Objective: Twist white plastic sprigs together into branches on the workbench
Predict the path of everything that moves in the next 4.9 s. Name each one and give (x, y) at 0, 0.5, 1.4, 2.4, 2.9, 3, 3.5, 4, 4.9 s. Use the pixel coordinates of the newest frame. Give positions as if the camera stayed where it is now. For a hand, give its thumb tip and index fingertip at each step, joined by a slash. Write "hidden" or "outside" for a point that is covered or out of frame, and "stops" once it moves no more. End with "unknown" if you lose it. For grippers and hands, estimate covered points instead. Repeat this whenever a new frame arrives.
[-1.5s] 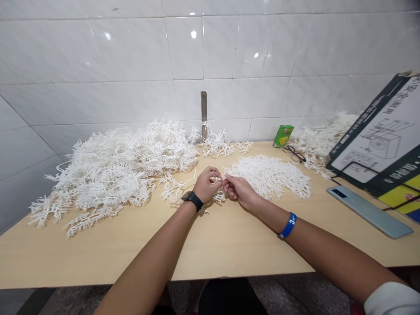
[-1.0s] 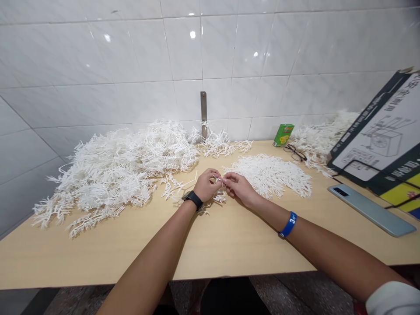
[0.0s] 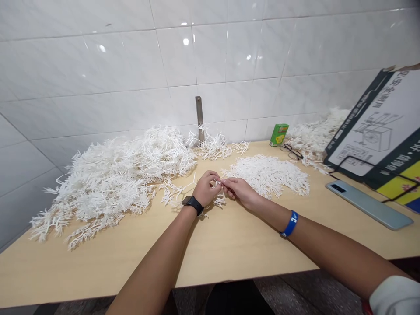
white plastic branched sprig bunch: (216, 192) (214, 191) (216, 192) (200, 181) (209, 187) (211, 189) (219, 193) stops
left hand: (220, 184)/(222, 184) (215, 178)/(216, 179) (219, 179)/(219, 181) (194, 168)/(195, 171) (207, 171)/(206, 173) (211, 172)/(210, 175) (222, 180)/(220, 184) (225, 182)/(224, 187) (223, 183)/(224, 178)
right hand: (221, 180)/(225, 188) (226, 178)/(227, 179) (220, 183)/(222, 184) (211, 201)/(210, 209) (226, 180)/(222, 175) (228, 178)/(222, 173) (222, 179)/(222, 184) (225, 180)/(226, 184) (245, 169)/(237, 162)

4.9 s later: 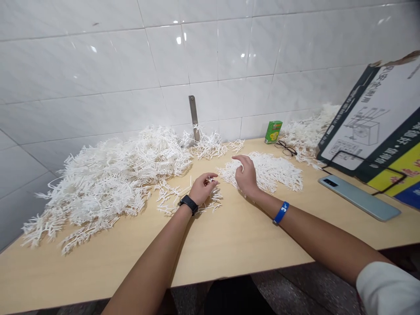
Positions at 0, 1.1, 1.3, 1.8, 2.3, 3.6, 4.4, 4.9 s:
left hand: (217, 182)/(218, 177) (219, 182)/(220, 184) (220, 184)/(220, 187) (218, 180)/(214, 185) (208, 176)/(209, 181) (214, 186)/(213, 187) (210, 186)/(213, 186) (213, 180)/(211, 182)
right hand: (239, 167)/(231, 160) (223, 173)/(223, 176) (222, 174)/(222, 176) (217, 180)/(216, 180) (215, 185)/(215, 186) (220, 187)/(220, 188) (222, 189)/(227, 191) (225, 175)/(221, 170)

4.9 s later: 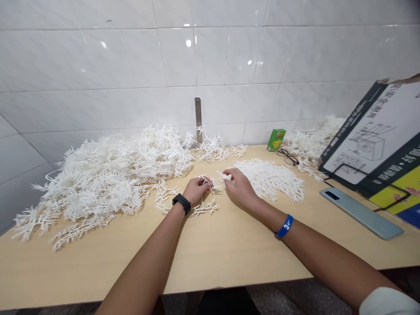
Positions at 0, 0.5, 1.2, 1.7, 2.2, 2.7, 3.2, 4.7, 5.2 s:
white plastic branched sprig bunch: (208, 197) (210, 198) (211, 200) (206, 201) (210, 199) (211, 199) (196, 189) (209, 198) (203, 194)
left hand: (214, 184)/(212, 185) (217, 188)/(217, 190) (218, 187)/(215, 192) (213, 188)/(208, 191) (214, 183)/(211, 188) (217, 183)/(216, 190) (201, 170)/(199, 177) (214, 179)/(217, 183) (210, 174)/(211, 181)
right hand: (227, 179)/(222, 174) (217, 186)/(216, 187) (218, 192)/(221, 196) (223, 193)/(228, 197) (226, 178)/(224, 181) (215, 187)/(222, 195) (219, 187)/(222, 194) (220, 188)/(225, 193) (226, 184)/(231, 190)

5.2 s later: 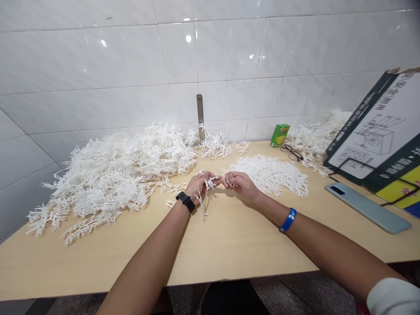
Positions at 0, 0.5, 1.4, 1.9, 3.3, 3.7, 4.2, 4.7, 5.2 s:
left hand: (213, 171)/(214, 178) (216, 173)/(220, 173) (210, 169)/(210, 178) (209, 168)/(213, 176) (217, 174)/(220, 182) (212, 174)/(213, 181) (216, 183)/(211, 183) (216, 183)/(211, 183) (208, 173)/(208, 177)
right hand: (229, 181)/(234, 186) (228, 174)/(224, 174) (220, 197)/(225, 201) (229, 172)/(231, 175) (221, 186)/(228, 193) (222, 188)/(227, 195) (223, 187)/(229, 195) (224, 184)/(229, 193) (230, 174)/(228, 180)

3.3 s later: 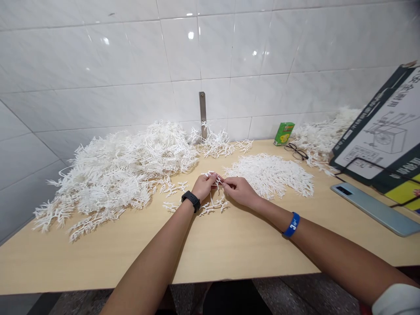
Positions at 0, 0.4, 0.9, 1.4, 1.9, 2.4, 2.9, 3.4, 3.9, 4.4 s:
white plastic branched sprig bunch: (215, 194) (214, 195) (214, 195) (213, 194) (209, 191) (215, 192) (214, 191) (204, 187) (220, 209) (222, 194)
left hand: (220, 172)/(223, 181) (215, 172)/(216, 180) (218, 182)/(214, 182) (219, 182)/(214, 181) (210, 171)/(210, 176) (214, 170)/(221, 173) (214, 169)/(218, 176) (199, 165)/(205, 171) (223, 192)/(228, 193) (223, 183)/(224, 175)
right hand: (224, 185)/(231, 192) (224, 187)/(230, 194) (226, 186)/(232, 194) (227, 183)/(231, 192) (233, 173)/(231, 179) (222, 180)/(223, 184) (222, 185)/(226, 194) (227, 179)/(224, 185) (219, 188)/(213, 184) (235, 171)/(231, 175)

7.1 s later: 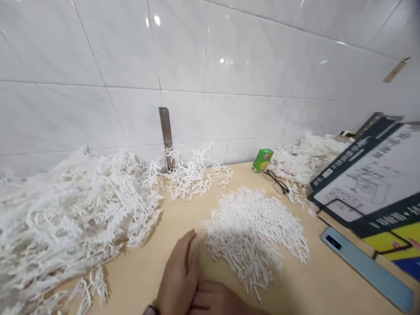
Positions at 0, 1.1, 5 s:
left hand: (197, 250)/(196, 232) (214, 226)/(201, 209) unknown
right hand: outside (277, 189)/(268, 186) (76, 270)/(69, 263)

